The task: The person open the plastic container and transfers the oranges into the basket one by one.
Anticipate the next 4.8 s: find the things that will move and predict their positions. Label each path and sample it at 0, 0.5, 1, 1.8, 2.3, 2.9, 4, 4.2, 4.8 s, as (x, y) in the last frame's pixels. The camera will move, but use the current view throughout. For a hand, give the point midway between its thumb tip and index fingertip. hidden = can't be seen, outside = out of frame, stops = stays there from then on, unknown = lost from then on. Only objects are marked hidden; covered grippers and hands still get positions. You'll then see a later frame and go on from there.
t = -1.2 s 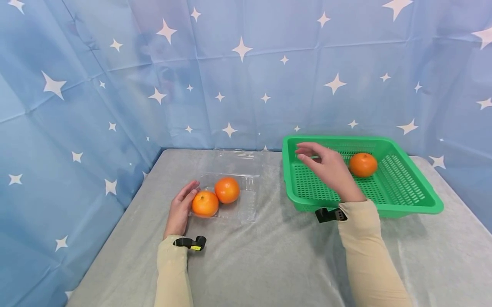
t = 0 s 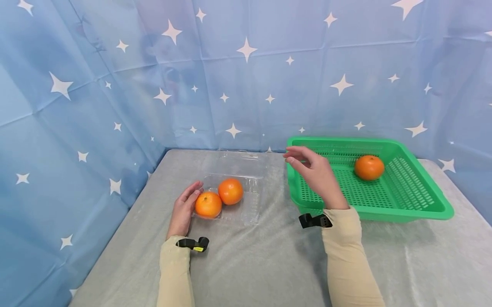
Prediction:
right hand: (293, 154) (292, 156) (285, 162) (276, 165) (273, 167) (266, 171) (256, 179) (255, 180) (252, 183)

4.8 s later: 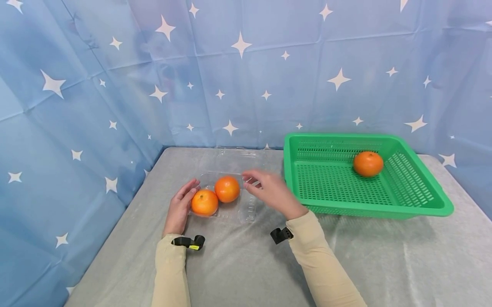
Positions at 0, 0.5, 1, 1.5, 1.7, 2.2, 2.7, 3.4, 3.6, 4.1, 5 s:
right hand: (248, 180) (245, 183) (242, 188) (238, 192) (238, 193) (235, 195) stops

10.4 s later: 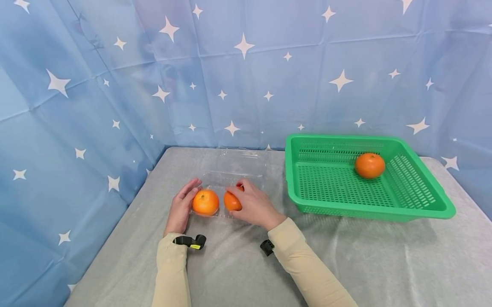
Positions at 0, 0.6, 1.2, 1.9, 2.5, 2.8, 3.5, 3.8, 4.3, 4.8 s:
right hand: (234, 201) (234, 201) (235, 201) (232, 202) (232, 202) (233, 202) (234, 202) (234, 201) (234, 197) (235, 189)

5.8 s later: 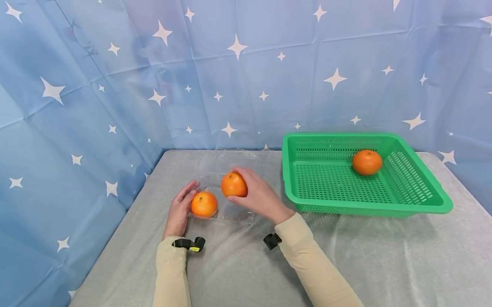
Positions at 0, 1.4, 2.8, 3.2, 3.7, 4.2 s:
orange: (234, 186) (241, 176) (251, 167) (254, 165) (258, 163) (262, 160)
right hand: (236, 183) (241, 175) (252, 165) (255, 164) (258, 162) (262, 160)

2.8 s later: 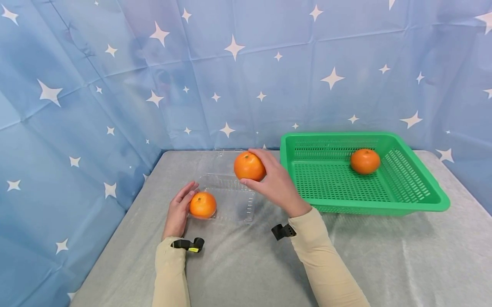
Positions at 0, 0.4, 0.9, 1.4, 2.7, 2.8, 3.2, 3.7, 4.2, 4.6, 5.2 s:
orange: (249, 167) (252, 166) (256, 163) (260, 160) (270, 157) (270, 157) (273, 157) (272, 158) (270, 157) (272, 156) (273, 163)
right hand: (250, 165) (253, 164) (256, 162) (260, 160) (271, 155) (272, 155) (273, 155) (273, 157) (270, 156) (272, 154) (274, 161)

